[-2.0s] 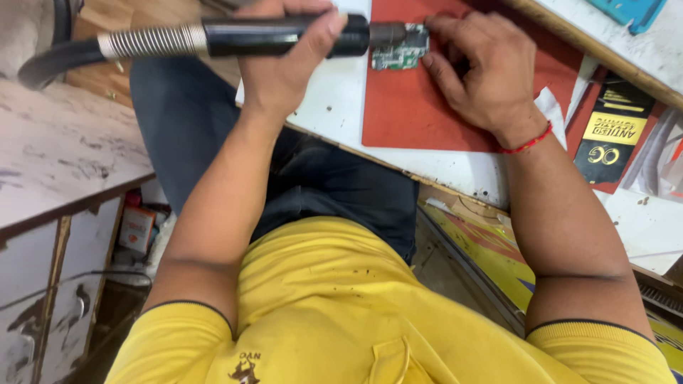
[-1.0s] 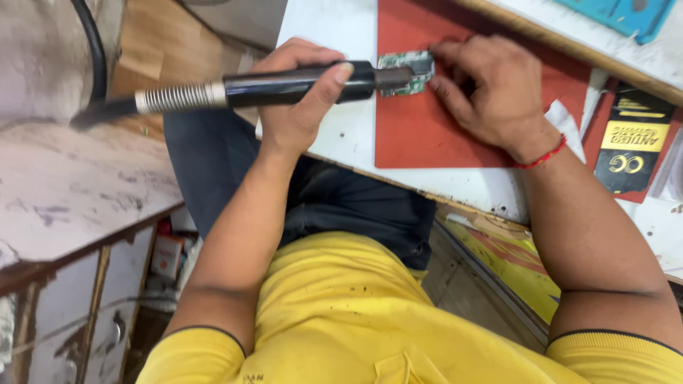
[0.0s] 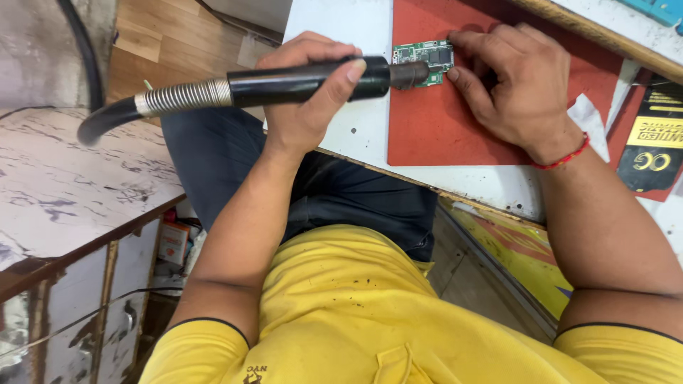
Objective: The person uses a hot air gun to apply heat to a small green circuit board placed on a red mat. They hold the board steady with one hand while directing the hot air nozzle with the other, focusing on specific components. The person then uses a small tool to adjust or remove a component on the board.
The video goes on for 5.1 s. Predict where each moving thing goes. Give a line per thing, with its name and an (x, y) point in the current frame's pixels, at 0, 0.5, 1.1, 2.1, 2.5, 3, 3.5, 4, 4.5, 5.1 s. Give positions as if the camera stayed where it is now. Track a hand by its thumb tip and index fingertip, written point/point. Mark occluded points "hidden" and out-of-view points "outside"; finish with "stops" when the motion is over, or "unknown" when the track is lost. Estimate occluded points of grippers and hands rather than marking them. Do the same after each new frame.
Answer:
black hot air gun: (275, 85) (273, 88) (280, 90) (270, 79) (266, 76) (272, 84) (277, 83) (267, 72) (278, 80) (266, 73)

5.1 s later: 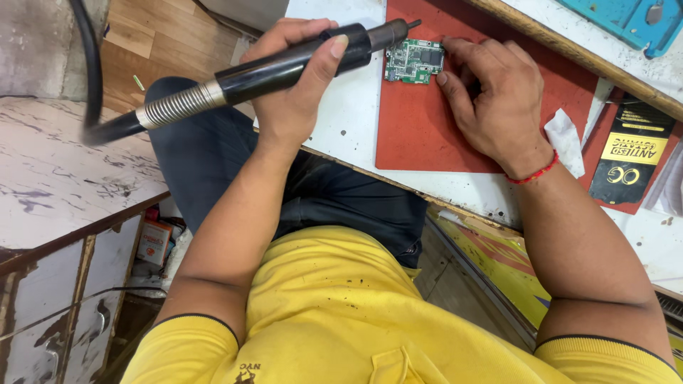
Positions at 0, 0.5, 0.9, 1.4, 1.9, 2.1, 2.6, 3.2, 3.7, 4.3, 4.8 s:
black hot air gun: (264, 75) (269, 79) (262, 82) (256, 83) (264, 82) (262, 77) (264, 87) (250, 70) (256, 82) (260, 74) (256, 77)
right hand: (446, 77)/(448, 51) (443, 74)/(446, 46) (438, 74)/(442, 45) (441, 75)/(442, 49) (440, 75)/(439, 48) (441, 77)/(440, 51) (441, 76)/(440, 49) (442, 75)/(440, 49) (440, 75)/(440, 49) (440, 75)/(440, 49) (432, 79)/(437, 39)

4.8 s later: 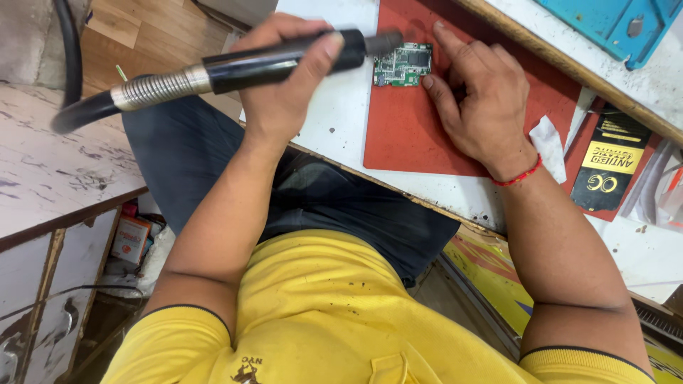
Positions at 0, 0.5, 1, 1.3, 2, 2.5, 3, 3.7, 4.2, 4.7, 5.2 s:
black hot air gun: (252, 67) (258, 74) (267, 82) (254, 68) (249, 69) (253, 73) (261, 77) (262, 80) (260, 69) (251, 66) (260, 72)

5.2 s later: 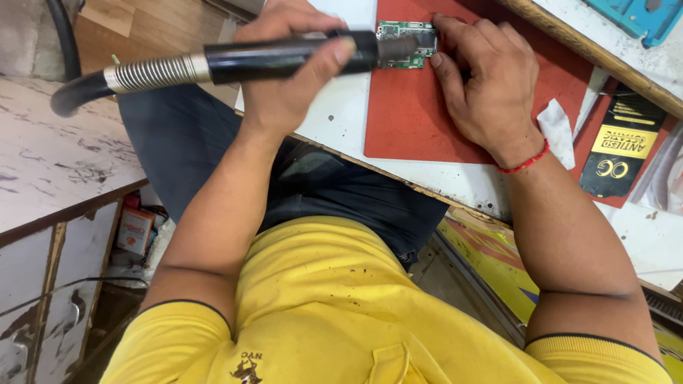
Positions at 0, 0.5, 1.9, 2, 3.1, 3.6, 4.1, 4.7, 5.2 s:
black hot air gun: (256, 60) (265, 70) (250, 55) (253, 56) (257, 59) (246, 54) (245, 54) (237, 46) (257, 64)
left hand: (348, 47)/(332, 29) (348, 47)/(333, 29) (340, 43)/(328, 29) (343, 43)/(331, 29) (337, 37)/(327, 25) (331, 38)/(320, 29) (329, 39)/(321, 29) (318, 30)/(312, 25) (331, 40)/(322, 29)
right hand: (443, 58)/(441, 29) (440, 59)/(440, 29) (442, 58)/(441, 28) (440, 56)/(440, 28) (437, 49)/(442, 14) (433, 54)/(436, 24) (433, 58)/(432, 31) (438, 55)/(445, 39) (440, 55)/(438, 22)

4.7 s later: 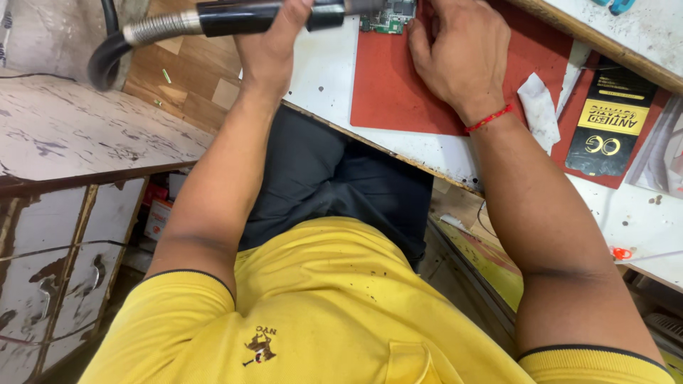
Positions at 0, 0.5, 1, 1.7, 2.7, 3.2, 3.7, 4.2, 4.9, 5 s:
black hot air gun: (241, 16) (257, 32) (244, 14) (251, 18) (260, 28) (250, 18) (246, 15) (249, 20) (250, 19) (250, 25)
small green circuit board: (388, 14) (388, 10) outside (395, 14) (387, 18) (390, 14) stops
left hand: (307, 0)/outside (318, 8)/(313, 4) outside (329, 7)/outside (324, 1)/outside stops
right hand: (419, 26)/(424, 11) (419, 24)/outside (422, 15)/outside (424, 24)/outside (418, 27)/(416, 3) (421, 24)/outside stops

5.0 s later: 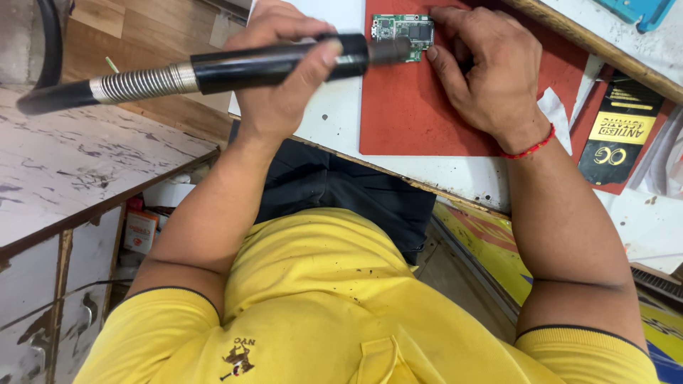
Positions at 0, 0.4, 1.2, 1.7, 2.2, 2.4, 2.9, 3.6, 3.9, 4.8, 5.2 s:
black hot air gun: (243, 67) (246, 70) (228, 55) (233, 56) (248, 70) (247, 70) (257, 75) (246, 60) (250, 60) (243, 63) (246, 56)
left hand: (330, 39)/(317, 26) (325, 42)/(313, 27) (324, 36)/(310, 20) (331, 37)/(317, 21) (329, 41)/(313, 25) (331, 42)/(316, 28) (336, 44)/(322, 27) (337, 40)/(320, 24) (346, 52)/(329, 28) (335, 42)/(319, 27) (336, 40)/(319, 22)

